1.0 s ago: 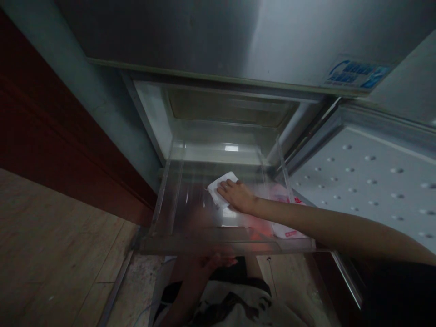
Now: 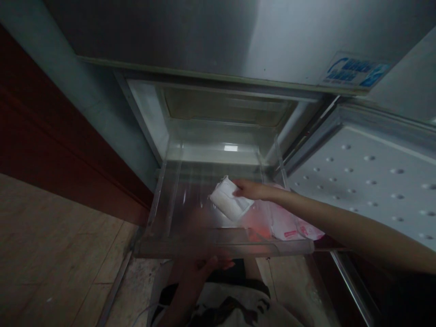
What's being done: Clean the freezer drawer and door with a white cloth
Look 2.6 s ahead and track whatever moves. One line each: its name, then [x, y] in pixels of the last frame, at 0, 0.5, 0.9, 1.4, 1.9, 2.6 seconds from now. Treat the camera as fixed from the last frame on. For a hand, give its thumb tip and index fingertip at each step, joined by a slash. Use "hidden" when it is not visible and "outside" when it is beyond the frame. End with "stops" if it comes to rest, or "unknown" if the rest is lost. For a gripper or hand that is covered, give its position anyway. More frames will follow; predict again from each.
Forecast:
white cloth: [230, 200] [222, 208] [220, 209] [219, 212] [218, 212] [233, 211]
right hand: [233, 195]/[228, 191] [225, 206]/[224, 194] [221, 208]/[220, 197] [224, 209]/[218, 200] [220, 215]/[220, 209] [238, 202]/[226, 191]

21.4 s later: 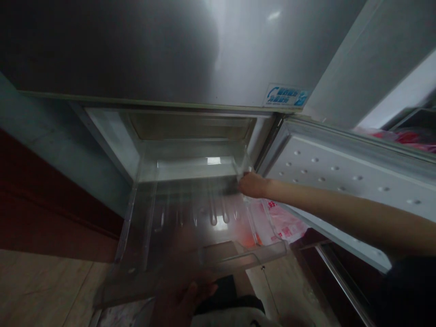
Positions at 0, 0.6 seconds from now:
right hand: [242, 191]/[245, 191] [248, 196]/[250, 199]

